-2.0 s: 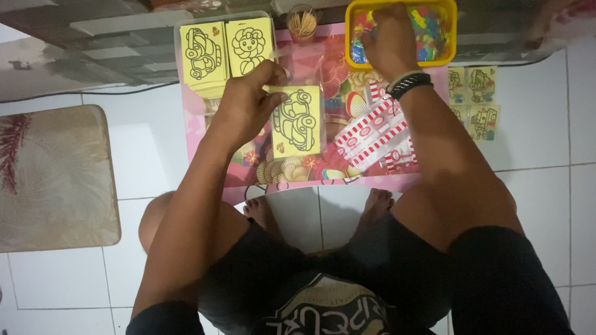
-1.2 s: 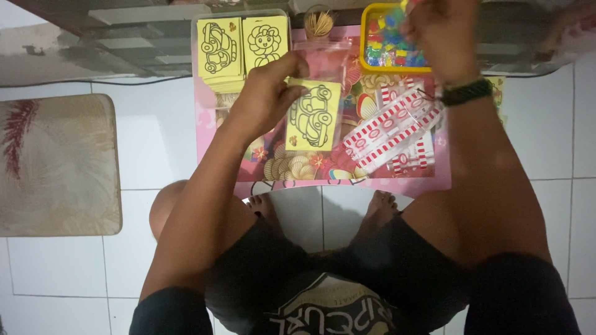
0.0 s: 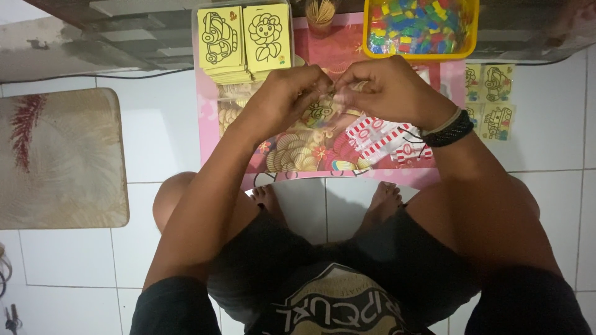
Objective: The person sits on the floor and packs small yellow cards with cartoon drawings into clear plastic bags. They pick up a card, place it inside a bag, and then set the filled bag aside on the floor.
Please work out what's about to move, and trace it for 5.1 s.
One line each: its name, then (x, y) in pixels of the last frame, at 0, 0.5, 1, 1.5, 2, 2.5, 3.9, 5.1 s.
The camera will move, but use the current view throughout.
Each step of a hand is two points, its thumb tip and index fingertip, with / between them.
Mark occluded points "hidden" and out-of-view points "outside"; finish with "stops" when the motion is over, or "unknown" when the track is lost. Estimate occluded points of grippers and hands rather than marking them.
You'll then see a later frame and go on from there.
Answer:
clear bag with yellow car card: (319, 112) (322, 74) (309, 34) (308, 33) (319, 51) (314, 54) (332, 29) (345, 14)
small multicolored packet strip: (331, 99) (316, 105) (284, 44) (271, 36) (309, 67) (313, 78) (334, 64) (350, 39)
left hand: (325, 93)/(323, 94) (324, 75)/(298, 11) (276, 30)/(274, 45) (266, 31)/(262, 33) (285, 29)/(264, 56) (292, 55)/(259, 67) (306, 46)/(292, 63) (302, 43)/(287, 11)
right hand: (337, 99)/(338, 92) (363, 53)/(366, 63) (355, 54)/(360, 43) (353, 64)/(343, 50) (357, 71)/(344, 59) (341, 81)/(333, 58) (359, 52)/(351, 45) outside/(393, 0)

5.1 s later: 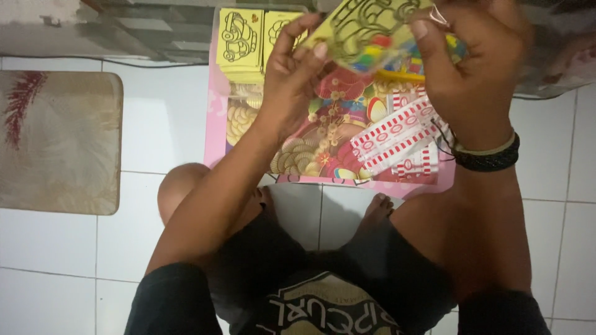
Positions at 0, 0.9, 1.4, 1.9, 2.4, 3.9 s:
clear bag with yellow car card: (371, 30) (332, 84) (314, 104) (279, 103) (271, 94) (331, 127)
small multicolored packet strip: (372, 53) (341, 104) (319, 120) (281, 117) (275, 109) (333, 138)
left hand: (326, 52)/(315, 21) (331, 71)/(325, 10) (312, 96)/(331, 72) (275, 92)/(287, 76) (265, 83)/(271, 60) (333, 116)/(340, 103)
right hand: (422, 20)/(418, 23) (357, 57)/(366, 55) (359, 66)/(354, 55) (357, 16)/(348, 17) (368, 25)/(369, 35) (342, 115)/(364, 127)

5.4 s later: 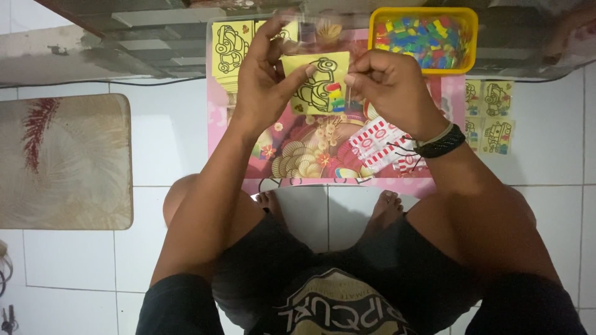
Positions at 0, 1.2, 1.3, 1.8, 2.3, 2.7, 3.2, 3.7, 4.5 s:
clear bag with yellow car card: (318, 84) (316, 85) (317, 85) (331, 102) (327, 97) (324, 89) (315, 80) (322, 72) (318, 88)
small multicolored packet strip: (335, 98) (333, 100) (334, 101) (344, 119) (339, 112) (340, 104) (332, 97) (342, 81) (334, 101)
left hand: (313, 68)/(288, 20) (314, 67)/(304, 37) (317, 68)/(305, 37) (339, 86)/(332, 45) (321, 67)/(322, 68) (309, 61)/(312, 58) (292, 49)/(294, 40) (297, 52)/(299, 42) (304, 55)/(308, 54)
right hand: (346, 77)/(351, 83) (343, 83)/(357, 76) (339, 85)/(348, 51) (354, 67)/(352, 65) (353, 68)/(354, 66) (353, 62)/(351, 48) (339, 86)/(345, 79) (337, 77)/(354, 82) (351, 56)/(350, 57)

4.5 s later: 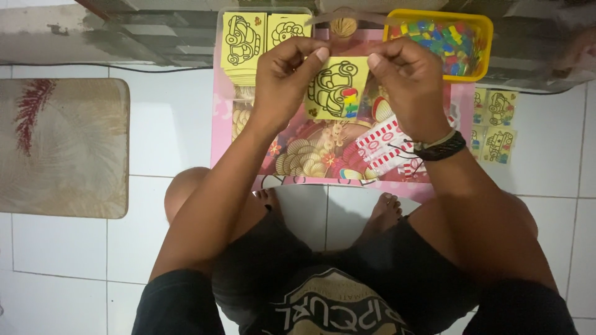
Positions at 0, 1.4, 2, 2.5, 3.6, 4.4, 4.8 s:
clear bag with yellow car card: (335, 87) (334, 89) (340, 93) (342, 87) outside outside outside
small multicolored packet strip: (350, 102) (347, 101) (356, 105) (362, 101) outside outside outside
left hand: (324, 53)/(328, 52) (329, 75)/(331, 52) (329, 79)/(319, 77) (325, 65)/(314, 71) outside (552, 117)/(553, 111) (496, 122)/(500, 118)
right hand: (371, 57)/(370, 59) (362, 72)/(363, 53) (368, 71)/(373, 77) (366, 68)/(369, 66) outside outside outside

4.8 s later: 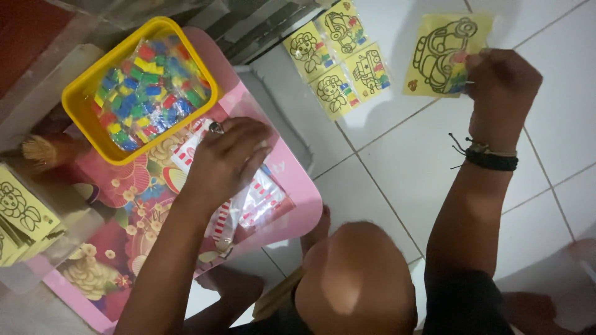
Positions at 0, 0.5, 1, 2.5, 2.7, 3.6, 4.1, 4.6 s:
clear bag with yellow car card: (445, 54) (375, 38) (377, 32) (345, 26) (340, 23) (358, 18) stops
small multicolored packet strip: (458, 73) (395, 55) (395, 48) hidden hidden (369, 24) stops
bagged yellow smiling flower card: (308, 51) (308, 51) (308, 51) (308, 51) (308, 51) (312, 59) (318, 49) (290, 62)
left hand: (266, 145)/(269, 135) (265, 146)/(269, 130) (260, 146)/(266, 131) (280, 59)/(279, 42) (275, 62)/(275, 41) (297, 60)/(289, 60) (299, 49)/(294, 48) (277, 54)/(276, 56)
right hand: (471, 61)/(475, 63) (398, 47)/(401, 44) (407, 40)/(404, 41) (362, 21)/(365, 26) (360, 19)/(364, 17) (325, 111)/(330, 89) (322, 114)/(330, 90) (347, 49)/(365, 18)

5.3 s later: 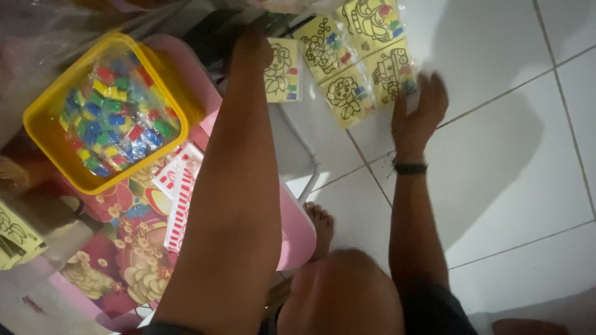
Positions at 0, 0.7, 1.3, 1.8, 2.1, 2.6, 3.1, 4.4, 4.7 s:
bagged yellow smiling flower card: (280, 70) (313, 75) (343, 101) stops
bagged yellow truck card: (391, 72) (391, 72) (391, 72) (392, 73) (448, 71) (378, 53) (333, 45) (286, 59) (317, 68)
bagged yellow grape card: (324, 46) (324, 46) (324, 46) (324, 46) (324, 46) (324, 46) hidden (305, 48) (298, 58)
left hand: (266, 49)/(264, 53) (284, 68)/(283, 71) (321, 95)/(314, 93) (311, 86)/(306, 73) (346, 42)/(338, 34) (355, 41)/(350, 48) (331, 38)/(324, 40) (272, 43)/(275, 41) (308, 59)/(311, 60)
right hand: (404, 91)/(420, 74) (361, 120)/(367, 107) (375, 108)/(379, 108) (401, 93)/(417, 91) (446, 91)/(449, 95) (388, 68)/(394, 75) (418, 55)/(416, 52) (340, 27)/(353, 20) (347, 74)/(345, 69)

